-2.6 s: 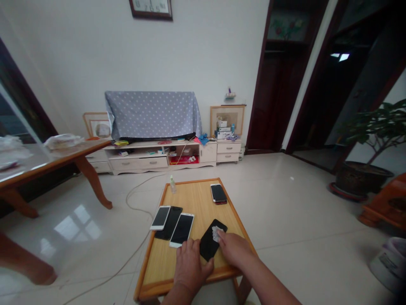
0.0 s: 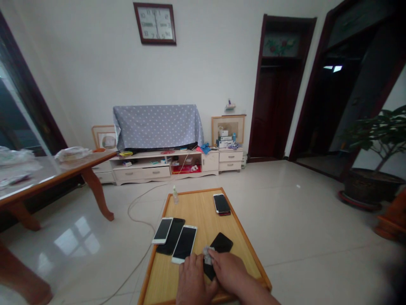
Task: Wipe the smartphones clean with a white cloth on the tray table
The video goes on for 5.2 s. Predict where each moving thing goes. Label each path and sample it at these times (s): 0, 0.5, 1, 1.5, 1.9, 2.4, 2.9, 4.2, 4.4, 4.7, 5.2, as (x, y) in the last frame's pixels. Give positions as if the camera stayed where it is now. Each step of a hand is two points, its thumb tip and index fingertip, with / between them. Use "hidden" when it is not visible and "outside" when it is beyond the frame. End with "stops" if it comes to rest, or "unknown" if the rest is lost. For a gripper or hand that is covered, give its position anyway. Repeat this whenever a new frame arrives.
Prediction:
small white cloth: (208, 255) (212, 241) (215, 238) (222, 241) (221, 251) (220, 256) (223, 253) (212, 261) (223, 242) (214, 248) (213, 241)
right hand: (216, 256)/(211, 248) (217, 246)/(214, 240) (221, 244)/(217, 238) (227, 250)/(223, 242) (227, 260)/(222, 250) (228, 266)/(222, 254) (231, 262)/(225, 254) (222, 263)/(217, 258) (226, 252)/(223, 247) (222, 255)/(217, 248) (221, 249)/(215, 243)

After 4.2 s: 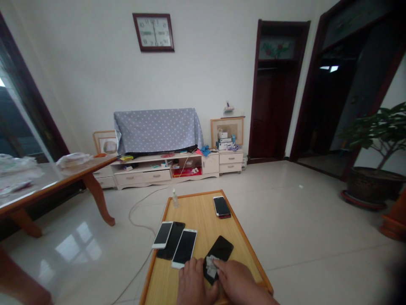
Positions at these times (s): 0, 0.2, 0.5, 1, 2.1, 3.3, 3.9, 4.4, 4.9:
small white cloth: (212, 265) (222, 246) (213, 252) (212, 245) (221, 243) (215, 263) (223, 254) (228, 242) (226, 237)
left hand: (213, 283)/(205, 263) (213, 283)/(204, 262) (213, 283)/(203, 262) (212, 284)/(203, 262) (210, 283)/(202, 262) (212, 283)/(203, 262) (214, 280)/(206, 263) (213, 274)/(208, 264) (209, 270)/(210, 266)
right hand: (222, 267)/(217, 262) (226, 256)/(223, 251) (222, 259)/(216, 252) (220, 253)/(215, 246) (225, 252)/(224, 247) (226, 270)/(220, 263) (230, 260)/(228, 260) (234, 241)/(235, 245) (229, 236)/(228, 241)

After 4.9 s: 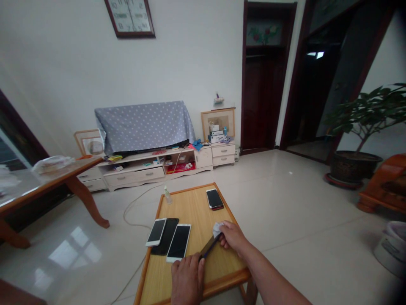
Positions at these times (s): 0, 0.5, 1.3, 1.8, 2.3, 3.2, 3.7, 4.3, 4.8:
dark smartphone with purple back: (211, 244) (211, 244) (207, 247) (209, 242) (208, 241) (207, 244) (209, 242) (208, 247) (197, 257)
small white cloth: (217, 229) (220, 220) (209, 235) (200, 245) (196, 249) (205, 238) (220, 224) (224, 230) (191, 248)
left hand: (200, 262)/(202, 258) (196, 262)/(199, 255) (196, 261)/(197, 255) (195, 262)/(198, 256) (194, 262)/(198, 256) (195, 261)/(198, 255) (195, 261)/(198, 256) (193, 262)/(196, 256) (192, 264)/(189, 252)
right hand: (220, 228)/(219, 232) (225, 217)/(224, 225) (214, 232)/(213, 236) (204, 241)/(205, 247) (200, 244)/(202, 250) (210, 234)/(210, 239) (224, 221)/(221, 221) (221, 235)/(221, 235) (197, 254)/(195, 251)

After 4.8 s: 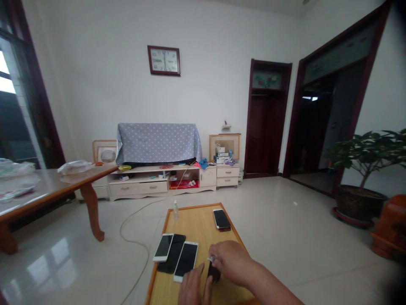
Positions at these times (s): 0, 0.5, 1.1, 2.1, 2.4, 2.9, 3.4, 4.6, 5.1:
small white cloth: (211, 258) (223, 247) (220, 247) (210, 258) (217, 251) (213, 253) (209, 257) (212, 254) (209, 254)
left hand: (208, 279)/(204, 266) (204, 272)/(206, 267) (207, 274)/(209, 266) stops
right hand: (217, 264)/(214, 262) (223, 244)/(221, 245) (219, 245)/(218, 252) (211, 255)/(211, 261) (215, 249)/(216, 256) (213, 251)/(212, 259) (211, 253)/(210, 260) (212, 251)/(213, 258) (209, 253)/(208, 259)

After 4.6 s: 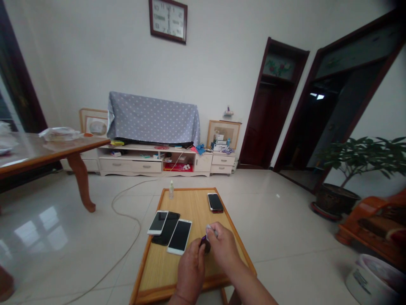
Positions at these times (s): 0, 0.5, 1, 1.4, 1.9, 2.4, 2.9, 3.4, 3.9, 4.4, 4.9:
dark smartphone with purple back: (206, 244) (204, 244) (206, 243) (209, 242) (214, 225) (216, 226) (217, 227) (218, 231) (217, 233) (215, 237) (215, 237)
small white cloth: (209, 230) (206, 231) (211, 227) (215, 224) (221, 213) (217, 215) (213, 223) (211, 227) (206, 237) (212, 235) (213, 237)
left hand: (203, 247)/(206, 242) (203, 246)/(206, 241) (204, 244)/(206, 240) (207, 242)/(206, 238) (212, 231)/(211, 230) (220, 229)/(217, 225) (214, 233)/(215, 230) (214, 236)/(214, 236) (209, 242)/(208, 247) (209, 247)/(208, 248) (210, 249)/(209, 246)
right hand: (210, 228)/(209, 234) (207, 230)/(205, 235) (210, 226)/(209, 232) (215, 221)/(213, 225) (224, 210)/(220, 217) (218, 213)/(217, 219) (214, 223)/(215, 229) (211, 228)/(212, 234) (208, 237)/(207, 241) (213, 234)/(213, 241) (213, 235)/(213, 242)

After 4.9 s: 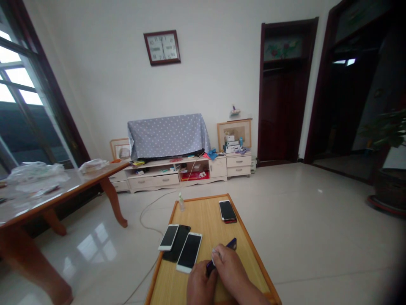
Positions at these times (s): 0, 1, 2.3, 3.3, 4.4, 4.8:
small white cloth: (215, 256) (214, 260) (231, 241) (226, 246) (231, 243) (220, 253)
right hand: (215, 254)/(216, 262) (215, 257)/(215, 265) (231, 240)/(230, 246) (226, 246)/(225, 252) (229, 240)/(229, 247) (220, 251)/(220, 257)

